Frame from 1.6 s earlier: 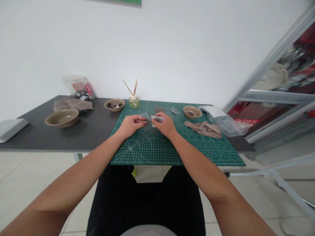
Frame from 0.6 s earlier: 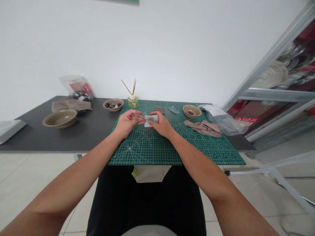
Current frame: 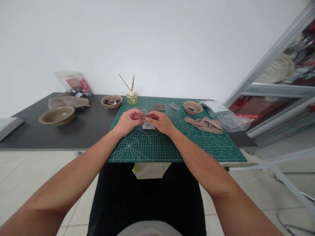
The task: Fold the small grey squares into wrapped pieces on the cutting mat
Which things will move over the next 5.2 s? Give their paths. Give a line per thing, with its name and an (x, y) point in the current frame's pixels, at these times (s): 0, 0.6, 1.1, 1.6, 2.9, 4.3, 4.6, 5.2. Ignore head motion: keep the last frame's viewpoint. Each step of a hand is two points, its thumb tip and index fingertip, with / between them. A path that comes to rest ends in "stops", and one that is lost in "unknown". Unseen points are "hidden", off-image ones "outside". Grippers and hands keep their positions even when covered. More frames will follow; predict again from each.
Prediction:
left hand: (147, 122)/(143, 117) (144, 126)/(146, 124) (147, 128)/(146, 125) stops
right hand: (145, 119)/(145, 119) (148, 120)/(152, 118) (147, 126)/(147, 125) (145, 125)/(148, 125) (149, 129)/(150, 129) (150, 127)/(151, 126) (149, 129)/(150, 129) (147, 129)/(150, 129)

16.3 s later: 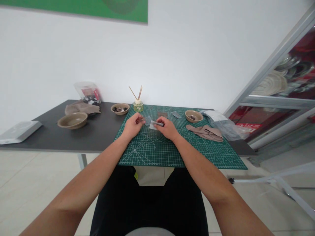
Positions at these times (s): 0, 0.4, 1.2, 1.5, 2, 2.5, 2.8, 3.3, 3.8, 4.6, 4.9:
small grey folding square: (156, 124) (153, 126) (152, 122) (153, 123) (149, 121) stops
left hand: (144, 122)/(142, 121) (146, 125)/(146, 123) stops
right hand: (155, 126)/(156, 125) (155, 126)/(154, 126) (154, 124)/(150, 122) (154, 124)/(151, 121) (153, 127)/(147, 121) stops

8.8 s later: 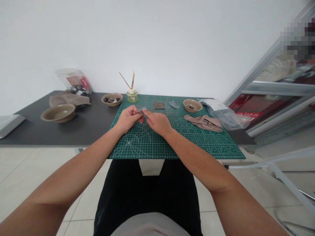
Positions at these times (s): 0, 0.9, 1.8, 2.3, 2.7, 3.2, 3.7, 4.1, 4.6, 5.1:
small grey folding square: (143, 114) (145, 114) (150, 116) (150, 117) (151, 116) (151, 117) (151, 118) (151, 117) (152, 118) (153, 115)
left hand: (144, 116)/(138, 115) (142, 113)/(135, 113) (147, 118)/(145, 114) (147, 121)/(144, 118) stops
right hand: (147, 119)/(142, 110) (150, 117)/(145, 110) (147, 116)/(146, 115) (146, 118)/(147, 117) (146, 117)/(148, 117) (146, 118)/(148, 119) (146, 118)/(149, 119) (146, 119)/(148, 119) (147, 118)/(148, 118) (148, 115)/(150, 116)

